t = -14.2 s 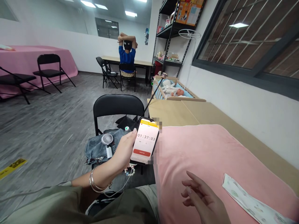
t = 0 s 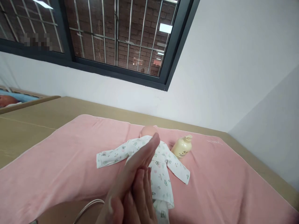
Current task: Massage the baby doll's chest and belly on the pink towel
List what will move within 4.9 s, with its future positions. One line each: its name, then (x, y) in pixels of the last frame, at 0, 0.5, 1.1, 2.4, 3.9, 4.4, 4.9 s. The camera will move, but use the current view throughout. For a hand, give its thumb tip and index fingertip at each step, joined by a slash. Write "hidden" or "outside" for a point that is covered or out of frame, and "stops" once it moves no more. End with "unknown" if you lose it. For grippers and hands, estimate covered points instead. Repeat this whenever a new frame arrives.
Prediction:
left hand: (126, 178)/(137, 139) (147, 141)/(150, 136) (141, 144)/(142, 138) (143, 146)/(145, 139) (144, 148)/(143, 139) (145, 149)/(144, 140) (146, 151)/(145, 143)
right hand: (106, 208)/(110, 190) (158, 165)/(148, 156) (146, 149)/(144, 141) (152, 146)/(155, 139) (152, 148)/(153, 141) (151, 148)/(156, 140) (152, 143)/(156, 138)

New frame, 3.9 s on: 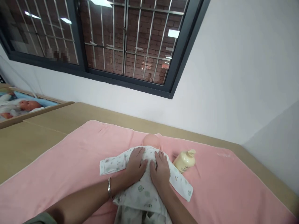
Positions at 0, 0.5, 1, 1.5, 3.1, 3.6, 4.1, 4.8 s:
right hand: (152, 158)/(154, 150) (151, 158)/(157, 150) (152, 153)/(157, 147) (152, 154)/(155, 150) (151, 156)/(154, 150) (150, 166)/(152, 156) (152, 160)/(154, 153) (153, 154)/(154, 148)

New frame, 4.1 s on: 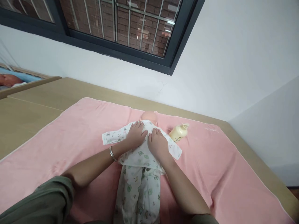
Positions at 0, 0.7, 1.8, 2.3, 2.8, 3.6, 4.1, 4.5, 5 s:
right hand: (151, 133)/(152, 128) (151, 129)/(152, 124) (151, 129)/(150, 127) (148, 132)/(150, 126) (150, 129)/(151, 124) (151, 129)/(151, 125) (152, 129)/(151, 125) (155, 131)/(153, 127) (150, 131)/(148, 122)

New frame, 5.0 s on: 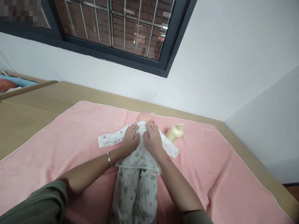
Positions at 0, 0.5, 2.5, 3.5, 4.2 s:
left hand: (137, 133)/(140, 127) (136, 132)/(140, 126) (130, 176)/(128, 182) (177, 123)/(177, 120) (140, 118)/(148, 115)
right hand: (146, 132)/(145, 123) (145, 133)/(143, 126) (151, 174)/(145, 178) (177, 127)/(173, 125) (129, 148)/(134, 125)

